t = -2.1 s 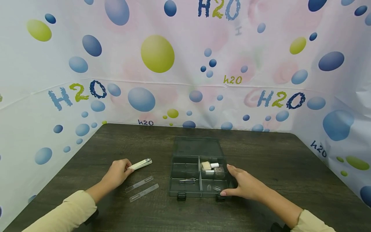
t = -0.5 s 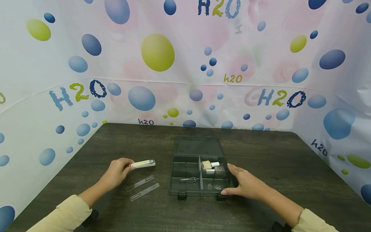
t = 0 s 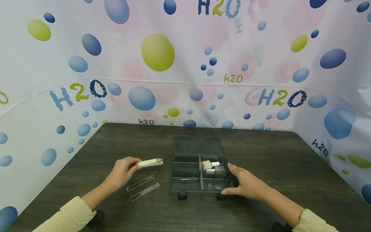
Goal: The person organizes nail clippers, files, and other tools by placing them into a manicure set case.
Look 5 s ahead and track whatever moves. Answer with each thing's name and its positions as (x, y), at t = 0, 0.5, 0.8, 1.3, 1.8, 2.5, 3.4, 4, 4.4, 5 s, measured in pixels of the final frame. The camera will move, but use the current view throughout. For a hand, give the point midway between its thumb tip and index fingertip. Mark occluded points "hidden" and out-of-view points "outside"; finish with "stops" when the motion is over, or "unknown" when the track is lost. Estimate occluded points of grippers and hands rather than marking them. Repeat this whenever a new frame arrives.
cream nail clipper: (150, 162) (156, 164) (163, 166) (177, 173) (186, 180) (188, 183) (187, 186) stops
left hand: (141, 166) (147, 168) (154, 170) (168, 176) (178, 181) (180, 186) (179, 184) (176, 172) (162, 171) (140, 182)

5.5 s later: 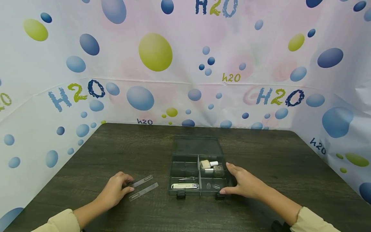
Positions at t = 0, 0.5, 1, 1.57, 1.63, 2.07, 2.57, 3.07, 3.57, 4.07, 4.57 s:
clear glass nail file: (140, 182) (140, 182) (140, 182) (140, 179) (141, 179) (146, 173) (155, 168) (162, 164) (173, 161) (183, 161) (185, 165)
left hand: (133, 188) (129, 190) (129, 188) (132, 185) (132, 185) (137, 179) (146, 174) (154, 169) (164, 164) (175, 162) (178, 165)

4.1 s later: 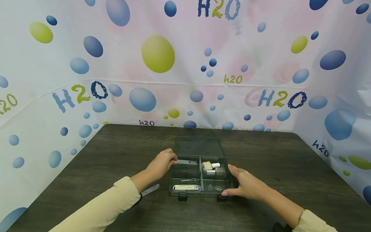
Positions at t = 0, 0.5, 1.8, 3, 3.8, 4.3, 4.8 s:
left hand: (177, 163) (180, 166) (182, 158) (157, 162) (149, 183) (144, 196) (140, 199)

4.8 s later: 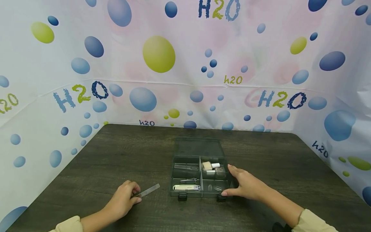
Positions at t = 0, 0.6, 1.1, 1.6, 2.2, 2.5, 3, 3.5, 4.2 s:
clear glass nail file: (146, 192) (146, 193) (148, 190) (149, 186) (153, 177) (157, 173) (165, 172) (176, 168) (184, 167)
left hand: (140, 199) (136, 202) (137, 196) (139, 189) (143, 180) (146, 177) (155, 176) (166, 172) (176, 168)

